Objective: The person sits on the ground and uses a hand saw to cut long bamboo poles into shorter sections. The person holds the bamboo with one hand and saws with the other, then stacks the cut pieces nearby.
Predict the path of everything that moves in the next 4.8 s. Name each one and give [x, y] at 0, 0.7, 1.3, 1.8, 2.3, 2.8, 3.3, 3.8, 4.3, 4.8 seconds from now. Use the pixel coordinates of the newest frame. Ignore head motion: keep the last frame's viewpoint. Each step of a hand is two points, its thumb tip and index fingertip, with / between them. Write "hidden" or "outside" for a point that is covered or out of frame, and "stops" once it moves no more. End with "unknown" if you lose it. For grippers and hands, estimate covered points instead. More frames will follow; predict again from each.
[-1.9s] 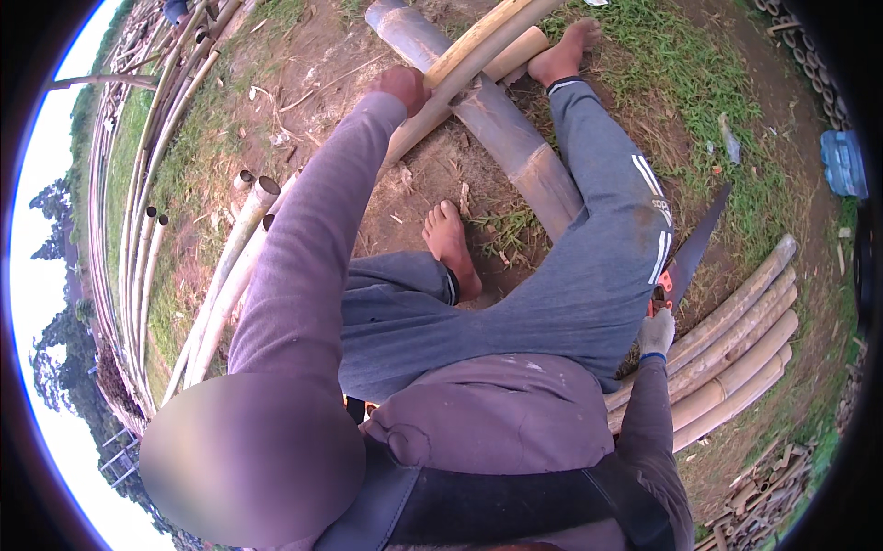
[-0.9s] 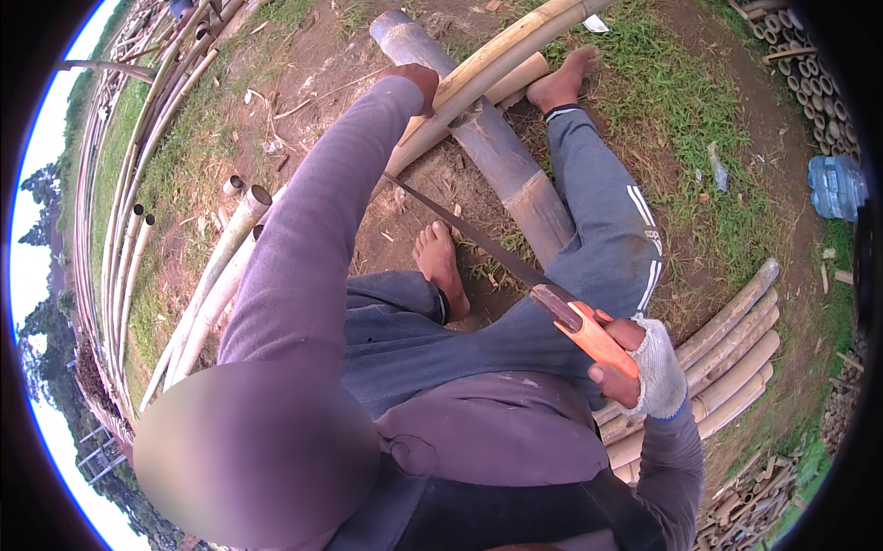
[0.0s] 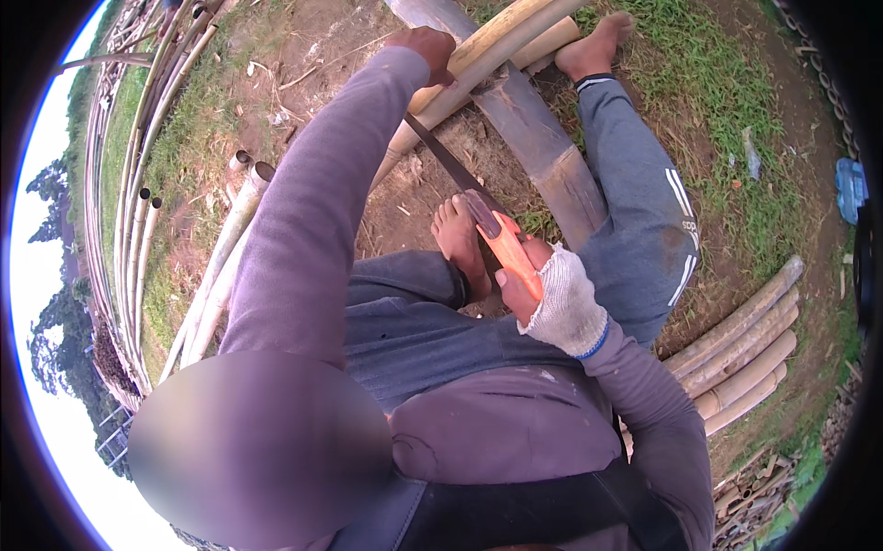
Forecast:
hand saw with orange handle: [473, 196] [444, 153] [440, 147] [471, 172] [433, 145] [396, 116] [399, 117] [499, 191] stops
long bamboo pole: [403, 141] [416, 133] [439, 112] [501, 36] [371, 176] [361, 186] [349, 204] [371, 182] stops
flat bamboo measuring strip: [494, 32] [514, 20] outside [675, 52] stops
left hand: [451, 86]/[440, 60] [455, 80]/[442, 58] [488, 57]/[462, 28] [521, 136]/[527, 68] [370, 205]/[350, 184] [366, 202]/[353, 181] [367, 200]/[354, 182] [374, 203]/[356, 181] [373, 209]/[354, 189] [369, 211]/[350, 190]
right hand: [499, 277]/[507, 256] [490, 232]/[496, 216] [468, 218]/[480, 201] [481, 227]/[493, 185] [480, 211]/[491, 164] [447, 148]/[451, 119] [446, 147]/[464, 142] [551, 283]/[558, 281] stops

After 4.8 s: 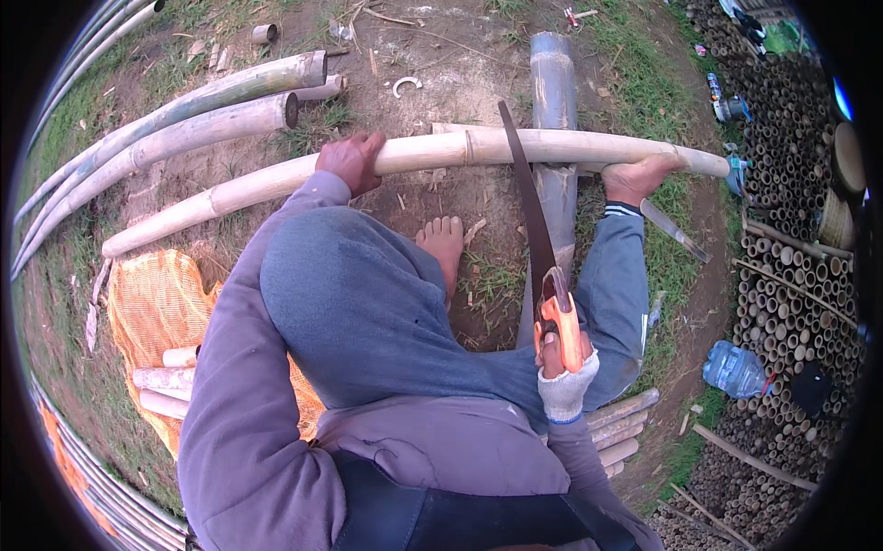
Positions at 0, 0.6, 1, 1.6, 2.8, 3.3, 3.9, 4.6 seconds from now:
hand saw with orange handle: [541, 248] [550, 258] [528, 219] [526, 151] [540, 149] [537, 149] [534, 138] [539, 225]
right hand: [550, 333]/[552, 334] [551, 339]/[553, 341] [541, 309]/[546, 311] [548, 209]/[564, 189] [563, 198]/[573, 181] [552, 204]/[565, 183] [543, 185]/[551, 167] [555, 305]/[566, 281]

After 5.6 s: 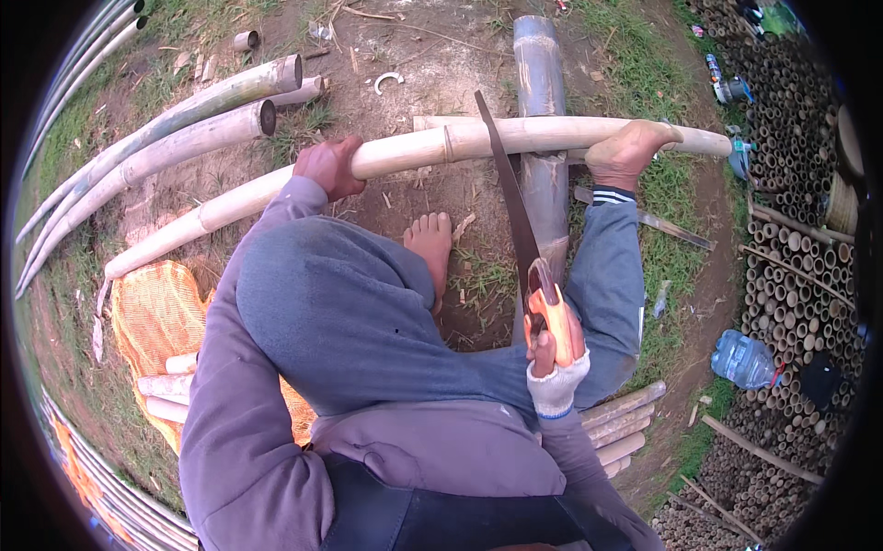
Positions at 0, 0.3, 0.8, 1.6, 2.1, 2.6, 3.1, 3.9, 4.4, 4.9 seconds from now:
hand saw with orange handle: [524, 237] [515, 129] [516, 123] [528, 247] [525, 241] [525, 240] [520, 227] [507, 133] [506, 139] [511, 154]
right hand: [539, 297]/[551, 270] [528, 196]/[541, 176] [529, 192]/[540, 172] [545, 322]/[553, 293] [545, 316]/[552, 288] [544, 319]/[553, 292] [538, 306]/[551, 278] [522, 200]/[533, 180] [522, 209]/[532, 189] [528, 222]/[541, 199]

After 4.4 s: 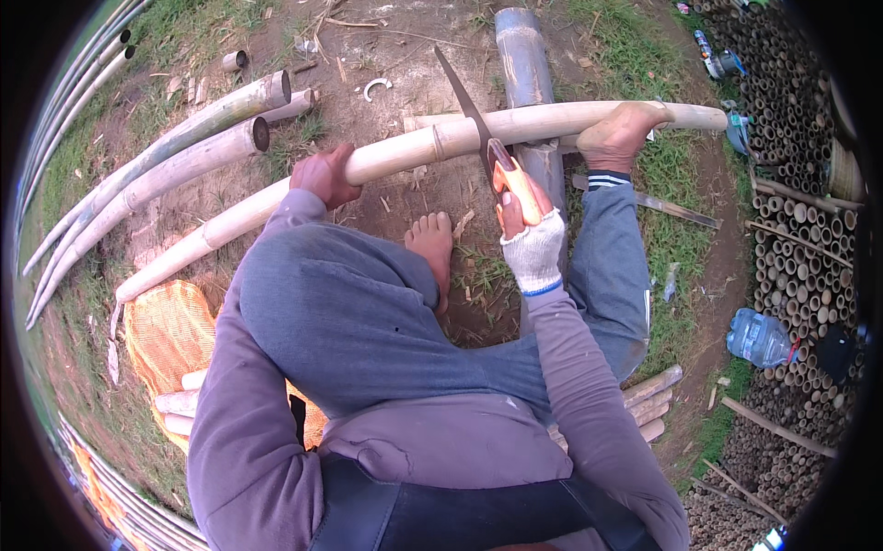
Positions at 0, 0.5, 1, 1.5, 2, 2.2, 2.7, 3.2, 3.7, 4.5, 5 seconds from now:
hand saw with orange handle: [488, 139] [494, 154] [493, 162] [498, 175] [503, 195] [497, 150] [482, 144] [488, 141] [487, 143] [517, 226] [519, 215]
long bamboo pole: [366, 163] [369, 163] [367, 164] [369, 165] [364, 165] [368, 160] [356, 163] [360, 161] [354, 163] [345, 166] [297, 186]
right hand: [512, 207]/[521, 185] [519, 219]/[530, 194] [518, 225]/[531, 200] [521, 240]/[531, 216] [528, 254]/[538, 229] [523, 211]/[533, 189] [506, 199]/[517, 179] [507, 199]/[517, 180] [509, 204]/[518, 186] [529, 288]/[542, 260] [542, 288]/[554, 258]

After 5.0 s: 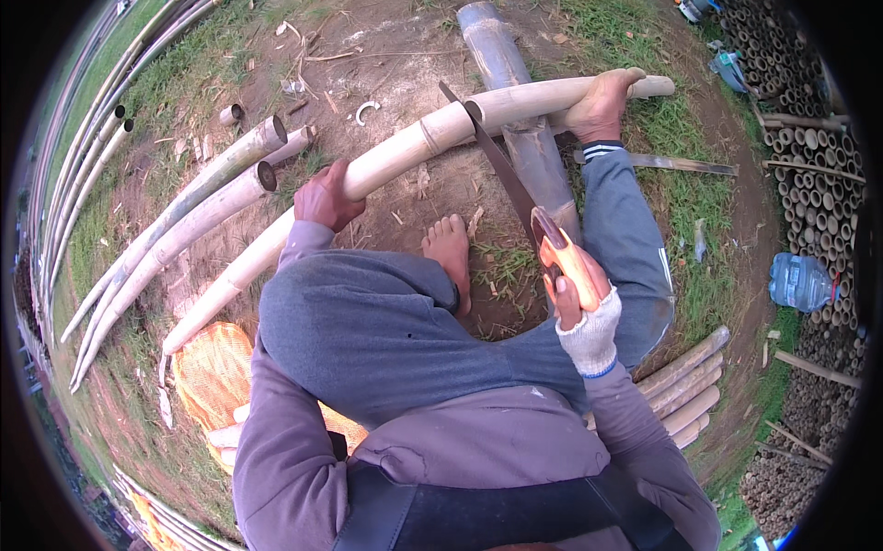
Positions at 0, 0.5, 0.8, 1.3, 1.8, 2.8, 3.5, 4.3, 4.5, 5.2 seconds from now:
hand saw with orange handle: [521, 200] [530, 217] [481, 168] [477, 210] stops
long bamboo pole: [310, 214] [313, 207] [305, 205] [330, 219] [336, 224] [390, 158] [369, 150] [516, 142] [537, 115] [536, 101]
short cut bamboo section: [566, 95] [566, 95] [566, 95] [566, 95] [590, 103] [635, 497] [623, 477] [700, 464] stops
left hand: [359, 199]/[345, 170] [359, 198]/[345, 165] [347, 200]/[334, 163] [366, 221]/[354, 194] [369, 229]/[358, 189] [399, 174]/[390, 131] [398, 173]/[382, 113] [342, 231]/[336, 167] [364, 208]/[363, 167] [410, 159]/[407, 110]
right hand: [554, 266]/[562, 235] [562, 285]/[569, 269] [499, 223]/[512, 217] [504, 198]/[522, 184] [570, 91]/[567, 108] [594, 499]/[600, 510] [609, 476]/[614, 478] [621, 109]/[607, 115] [655, 96]/[628, 100] [600, 166]/[604, 164]

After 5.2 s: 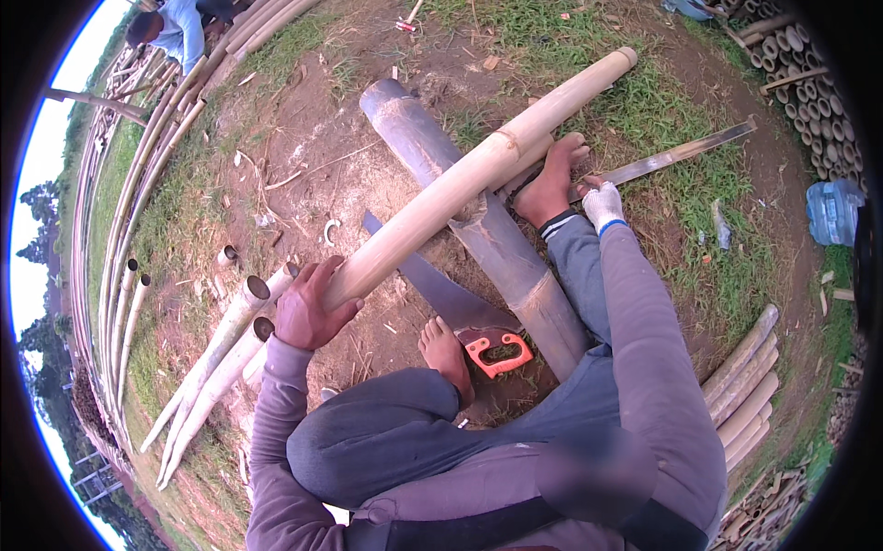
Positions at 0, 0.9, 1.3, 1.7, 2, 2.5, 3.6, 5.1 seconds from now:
hand saw with orange handle: [455, 303] [455, 303] [455, 303] [455, 303] [455, 303] [455, 303] [459, 307] [505, 339]
long bamboo pole: [462, 182] [461, 178] [475, 181] [470, 186] [459, 193] [462, 181] [436, 207] [409, 227]
flat bamboo measuring strip: [669, 157] [681, 164] [656, 161] [588, 154] [582, 153] [573, 119] [534, 112] [501, 138]
left hand: [359, 304]/[338, 258] [343, 298]/[323, 261] [382, 282]/[376, 233] [431, 295]/[438, 246] [446, 288]/[453, 243] [471, 224]/[465, 186] [435, 193]/[426, 177] [434, 198]/[425, 167]
right hand: [582, 189]/[586, 182] [635, 186]/[634, 184] [611, 219]/[602, 231] [524, 213]/[533, 222] [514, 203]/[529, 213] [476, 189]/[487, 197] [503, 384]/[500, 361] [534, 410]/[549, 389]

